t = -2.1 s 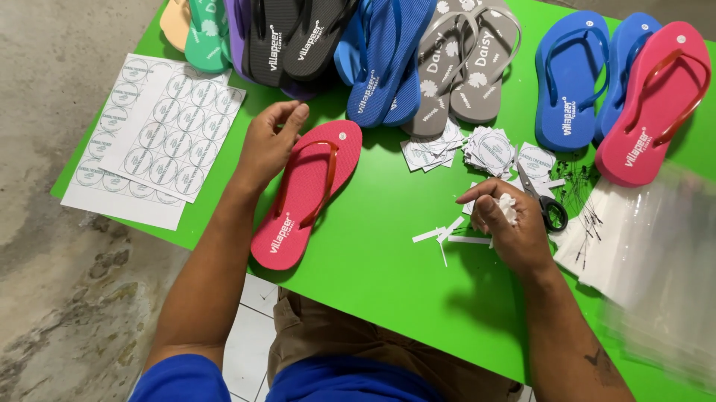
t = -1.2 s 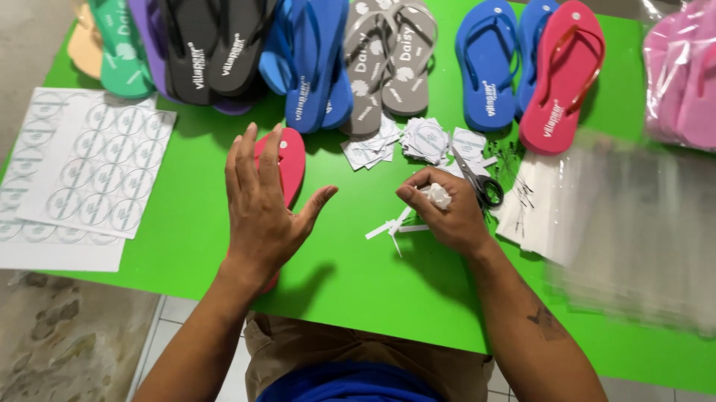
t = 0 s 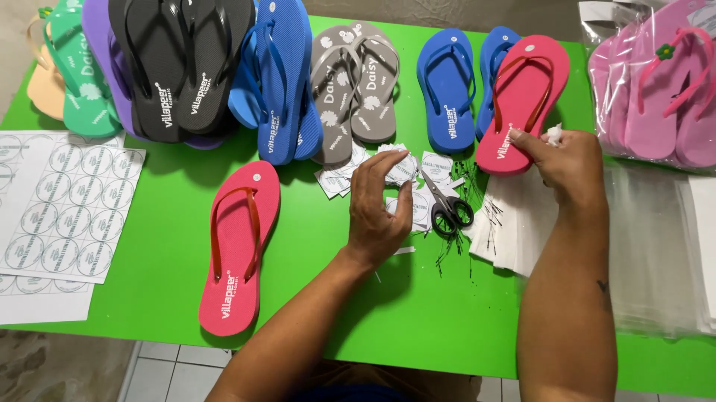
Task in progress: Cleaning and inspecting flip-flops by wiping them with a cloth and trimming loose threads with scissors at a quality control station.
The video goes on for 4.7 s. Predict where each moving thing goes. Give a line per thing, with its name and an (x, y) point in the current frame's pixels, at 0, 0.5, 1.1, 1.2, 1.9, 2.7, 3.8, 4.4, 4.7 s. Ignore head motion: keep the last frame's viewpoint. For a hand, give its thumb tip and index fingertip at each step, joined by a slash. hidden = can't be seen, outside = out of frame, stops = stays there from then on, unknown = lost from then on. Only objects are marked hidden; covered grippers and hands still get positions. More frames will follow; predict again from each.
pink flip-flop with red straps: (522, 104) (420, 121) (446, 154) (446, 155) (431, 170) (434, 179) (390, 136) (387, 118) (408, 121)
crumpled white cloth: (552, 136) (481, 174) (526, 142) (531, 144) (484, 113) hidden (427, 175) (434, 153) (471, 131)
left hand: (408, 183)/(402, 154) (389, 91)/(397, 75) (450, 140)/(447, 111) (449, 140)/(451, 118) (449, 133)/(443, 120) (455, 139)/(447, 121) (384, 90)/(374, 83) (319, 84)/(383, 89) (368, 83)/(411, 78)
right hand: (510, 134)/(542, 161) (441, 193)/(448, 204) (467, 144)/(482, 144) (468, 146)/(482, 145) (488, 111)/(492, 98) (480, 109)/(463, 155) (440, 133)/(417, 165) (415, 165)/(431, 141) (456, 131)/(470, 114)

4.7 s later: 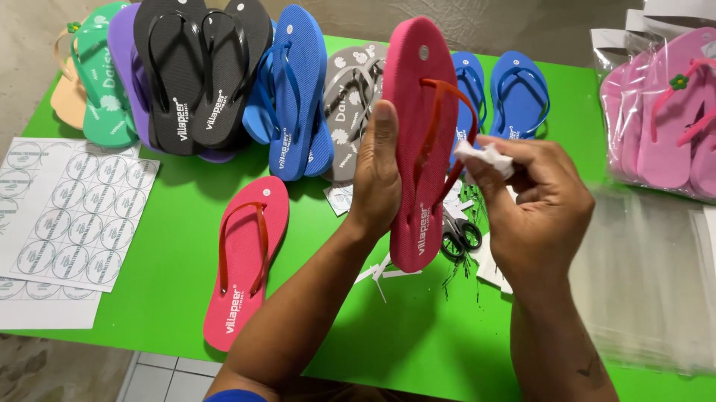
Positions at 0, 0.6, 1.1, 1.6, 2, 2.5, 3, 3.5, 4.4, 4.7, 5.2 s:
pink flip-flop with red straps: (421, 145) (429, 162) (450, 161) (433, 154) (423, 151) (430, 162) (457, 201) (463, 210) (463, 200) (457, 189) (460, 186)
crumpled white cloth: (484, 160) (448, 178) (479, 146) (444, 172) (422, 194) (495, 150) (529, 147) (494, 168) (549, 144) (548, 148) (562, 147)
left hand: (384, 108)/(425, 103) (423, 119)/(425, 95) (440, 132)/(449, 90) (404, 106)/(444, 102) (386, 100)/(433, 114) (413, 112)/(449, 103) (492, 218)/(492, 173) (496, 221)/(497, 185) (495, 221)/(494, 180) (487, 189)/(489, 166) (456, 143)/(484, 135)
right hand: (470, 159)/(484, 142) (458, 180)/(444, 165) (478, 154)/(481, 130) (447, 185)/(449, 158) (430, 200)/(425, 185) (496, 149)/(501, 137) (524, 147)/(539, 134) (495, 162)/(497, 149) (534, 141)/(556, 136) (534, 145)/(552, 138) (543, 149)/(564, 137)

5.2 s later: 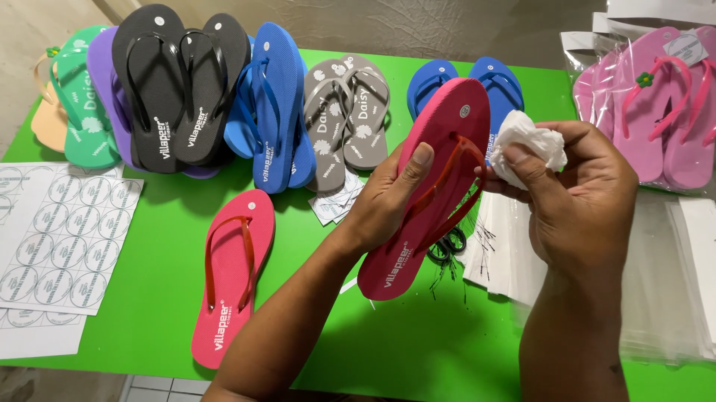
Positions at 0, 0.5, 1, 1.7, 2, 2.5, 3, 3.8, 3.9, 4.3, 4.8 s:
pink flip-flop with red straps: (434, 190) (438, 185) (441, 185) (423, 187) (414, 184) (414, 188) (405, 176) (418, 188) (420, 192) (406, 178) (404, 177)
crumpled white cloth: (528, 147) (486, 175) (500, 149) (498, 149) (476, 139) (471, 148) (439, 208) (497, 150) (487, 152) (435, 203) (475, 174)
left hand: (425, 149)/(456, 139) (462, 221)/(456, 146) (446, 206)/(454, 166) (423, 207)/(430, 179) (419, 199)/(426, 173) (420, 203)/(424, 181) (408, 191)/(414, 164) (420, 207)/(434, 174) (423, 209)/(440, 176) (409, 200)/(424, 161) (410, 194)/(414, 163)
right hand: (510, 151)/(530, 138) (469, 177)/(493, 172) (479, 148)/(505, 152) (494, 146)/(505, 135) (465, 151)/(484, 136) (456, 152)/(472, 133) (435, 224)/(430, 206) (478, 154)/(497, 147) (468, 153)/(486, 145) (424, 214)/(424, 198) (454, 182)/(467, 173)

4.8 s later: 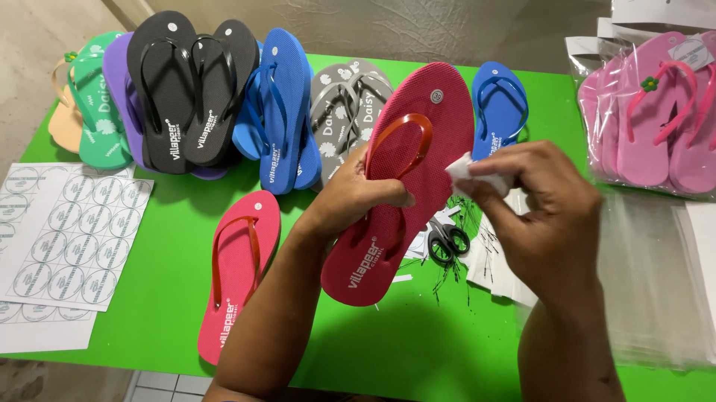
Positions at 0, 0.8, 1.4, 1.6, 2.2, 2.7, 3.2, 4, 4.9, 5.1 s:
pink flip-flop with red straps: (407, 179) (423, 181) (381, 150) (374, 139) (378, 138) (370, 142) (379, 149) (391, 151) (379, 153) (365, 146)
crumpled white cloth: (477, 176) (436, 176) (384, 222) (381, 257) (347, 266) (393, 229) (434, 216) (422, 218) (406, 222) (405, 236)
left hand: (413, 196)/(417, 166) (401, 135)/(446, 134) (336, 120)/(366, 105) (328, 120)/(343, 100) (333, 128)/(348, 105) (319, 104)/(342, 86) (338, 100)/(381, 80) (414, 182)/(410, 139) (373, 180)/(386, 149) (363, 168)/(367, 142)
right hand: (457, 184)/(469, 175) (441, 182)/(443, 174) (385, 229)/(379, 219) (377, 270)/(374, 264) (353, 274)/(343, 266) (390, 240)/(387, 231) (422, 226)/(419, 185) (416, 218)/(419, 204) (394, 225)/(395, 213) (395, 245)/(397, 230)

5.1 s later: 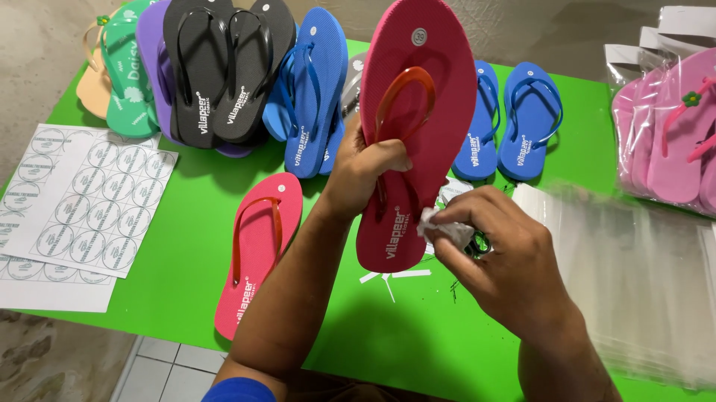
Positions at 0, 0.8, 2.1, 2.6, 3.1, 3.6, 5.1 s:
pink flip-flop with red straps: (412, 134) (397, 127) (516, 190) (479, 202) (453, 169) (380, 127) (440, 238)
crumpled white cloth: (443, 229) (413, 276) (605, 157) (598, 148) (533, 152) (458, 176) (547, 148)
left hand: (408, 157)/(415, 130) (389, 108)/(412, 104) (496, 216)/(532, 157) (495, 200)/(509, 178) (452, 145)/(466, 137) (361, 100)/(357, 93) (475, 163)/(472, 187)
right hand: (431, 237)/(435, 222) (405, 283)/(400, 278) (585, 137)/(599, 140) (577, 136)/(566, 126) (524, 146)/(518, 129) (454, 186)/(452, 160) (541, 147)/(527, 144)

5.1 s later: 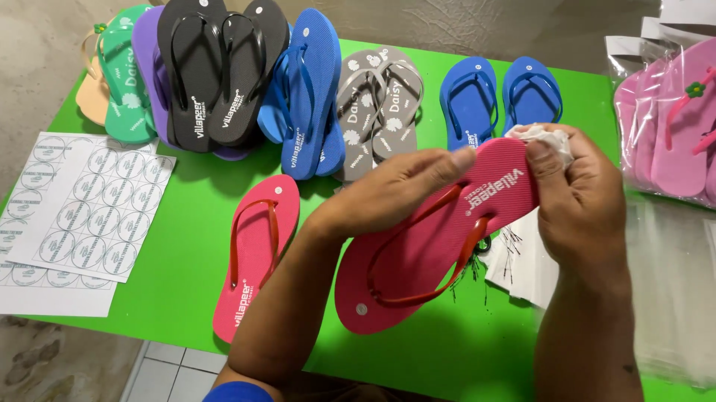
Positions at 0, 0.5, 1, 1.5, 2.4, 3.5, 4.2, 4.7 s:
pink flip-flop with red straps: (434, 237) (441, 210) (412, 162) (364, 116) (568, 103) (535, 132) (467, 259) (387, 275)
crumpled white cloth: (543, 143) (544, 141) (470, 178) (511, 212) (589, 162) hidden (479, 307) (413, 308)
pink flip-flop with red straps: (255, 257) (255, 257) (255, 257) (255, 257) (255, 257) (255, 257) (255, 257) (269, 270)
left hand: (466, 161)/(466, 185) (450, 133)/(454, 150) (386, 90)/(401, 90) (285, 75)/(304, 85) (466, 158)/(460, 132) (481, 226)/(480, 205) (397, 253)/(370, 208) (276, 279)/(233, 247)
right hand: (536, 142)/(523, 140) (517, 140)/(535, 130) (468, 184)/(468, 176) (521, 197)/(502, 210) (634, 110)/(600, 132) (531, 164)/(533, 174) (497, 271)/(481, 279) (416, 267)/(413, 305)

